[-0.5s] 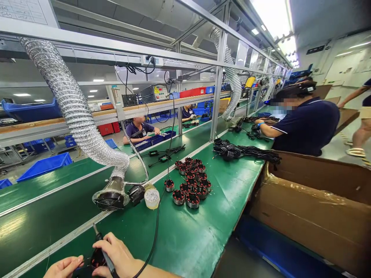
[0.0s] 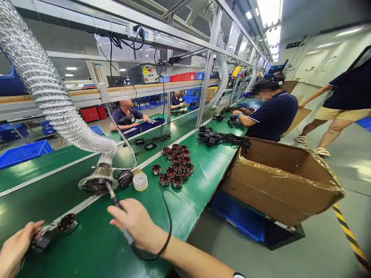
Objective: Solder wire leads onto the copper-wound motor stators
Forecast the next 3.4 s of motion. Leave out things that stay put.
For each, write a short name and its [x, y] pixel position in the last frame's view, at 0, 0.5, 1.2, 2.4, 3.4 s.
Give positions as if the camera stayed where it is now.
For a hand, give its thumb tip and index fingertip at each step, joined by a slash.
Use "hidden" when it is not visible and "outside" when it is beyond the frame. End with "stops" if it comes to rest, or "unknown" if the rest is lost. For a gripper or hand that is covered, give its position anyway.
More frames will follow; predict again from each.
soldering iron: [120, 210] [162, 184] [94, 246] [95, 242] [98, 238]
copper-wound motor stator: [165, 179] [138, 202] [78, 255] [79, 255] [82, 250]
thin solder wire: hidden hidden [9, 243] [2, 276] outside
right hand: [113, 219]/[112, 212] [162, 185]/[158, 181] [86, 261]/[77, 245] [85, 261]/[82, 244] [87, 258]/[84, 240]

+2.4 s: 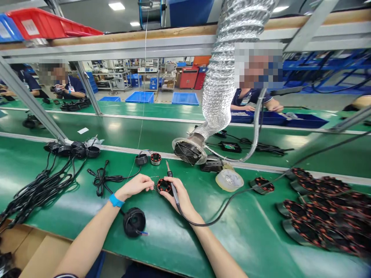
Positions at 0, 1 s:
thin solder wire: [134, 161] [126, 165]
left hand: [158, 182]/[154, 190] [144, 192]/[143, 203]

